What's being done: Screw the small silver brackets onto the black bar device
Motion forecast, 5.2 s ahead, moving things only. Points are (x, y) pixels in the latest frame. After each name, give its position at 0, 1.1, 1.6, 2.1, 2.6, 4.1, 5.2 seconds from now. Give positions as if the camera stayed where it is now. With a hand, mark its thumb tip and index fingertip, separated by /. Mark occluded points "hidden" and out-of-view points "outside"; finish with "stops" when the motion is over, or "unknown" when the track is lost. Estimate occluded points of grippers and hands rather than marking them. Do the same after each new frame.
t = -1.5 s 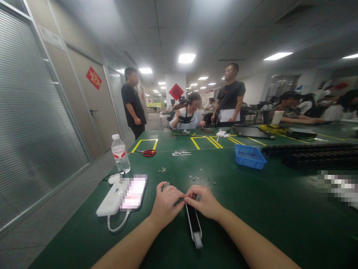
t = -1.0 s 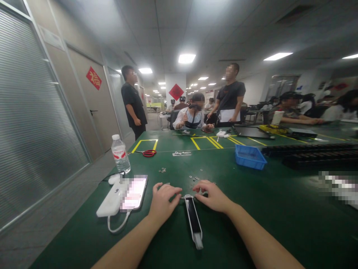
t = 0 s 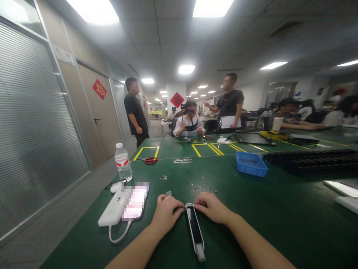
right hand: (196, 206)/(196, 210) (195, 207)/(196, 209) (195, 206)/(196, 210) (195, 206)/(195, 210) (224, 183)/(220, 181) (204, 195)/(201, 192) (197, 211)/(199, 211)

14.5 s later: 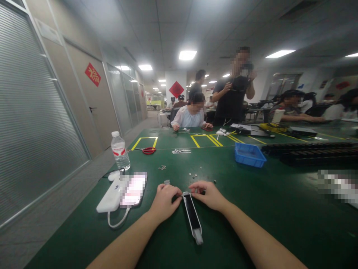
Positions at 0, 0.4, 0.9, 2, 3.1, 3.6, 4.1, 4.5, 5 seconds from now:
right hand: (193, 194)/(189, 190) (192, 196)/(189, 191) (193, 196)/(191, 195) (193, 197)/(192, 196) (196, 183)/(189, 172) (198, 184)/(190, 179) (201, 187)/(196, 186) (201, 188)/(199, 188) (201, 188)/(200, 188)

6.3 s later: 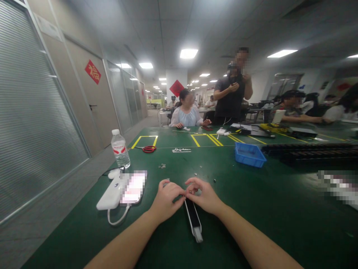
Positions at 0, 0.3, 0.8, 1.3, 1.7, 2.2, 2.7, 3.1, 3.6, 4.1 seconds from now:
left hand: (183, 197)/(184, 197) (182, 196)/(184, 197) (176, 193)/(181, 193) (175, 195)/(180, 196) (177, 194)/(180, 196) stops
right hand: (187, 196)/(186, 186) (186, 196)/(185, 186) (197, 192)/(193, 191) (196, 193)/(194, 196) stops

